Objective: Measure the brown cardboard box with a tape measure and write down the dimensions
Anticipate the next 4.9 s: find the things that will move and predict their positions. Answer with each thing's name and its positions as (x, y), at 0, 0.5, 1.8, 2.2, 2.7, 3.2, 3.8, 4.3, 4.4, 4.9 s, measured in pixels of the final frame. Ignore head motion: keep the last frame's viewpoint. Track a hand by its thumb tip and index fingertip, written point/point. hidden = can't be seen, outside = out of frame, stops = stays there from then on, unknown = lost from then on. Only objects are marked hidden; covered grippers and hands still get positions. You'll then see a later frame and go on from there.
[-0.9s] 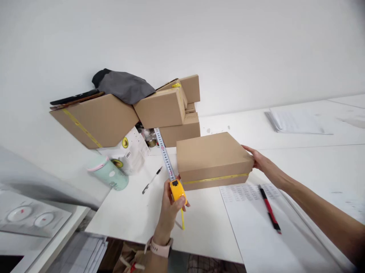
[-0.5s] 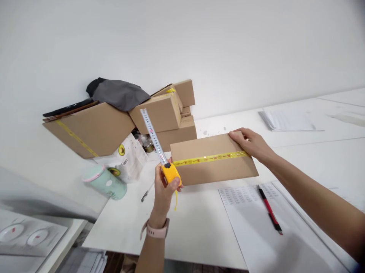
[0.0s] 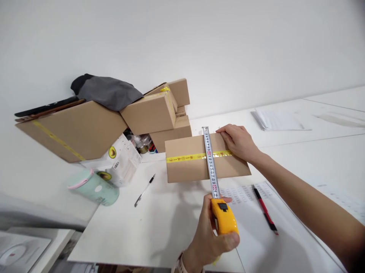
brown cardboard box with yellow tape: (205, 158) (206, 157) (194, 166) stops
yellow tape measure: (225, 218) (238, 229) outside outside (229, 232) (211, 210) (209, 207) stops
red and black pen: (265, 209) (265, 209) (265, 209) (265, 209) (264, 205) (256, 205) (302, 181) (304, 188) stops
left hand: (242, 243)/(228, 203) (258, 260)/(238, 212) outside/(244, 253) outside/(246, 245) (234, 248)/(222, 212) (212, 217)/(208, 195) (281, 239)/(273, 217) (309, 244)/(282, 208) (308, 243)/(281, 208) (305, 238)/(283, 208)
right hand: (223, 132)/(216, 134) (223, 134)/(209, 133) (241, 168)/(228, 161) (287, 203)/(275, 207) (257, 198)/(260, 198) (270, 196)/(257, 193) (281, 185)/(280, 186) (273, 186)/(279, 190) (272, 185)/(278, 190) (273, 186)/(284, 195)

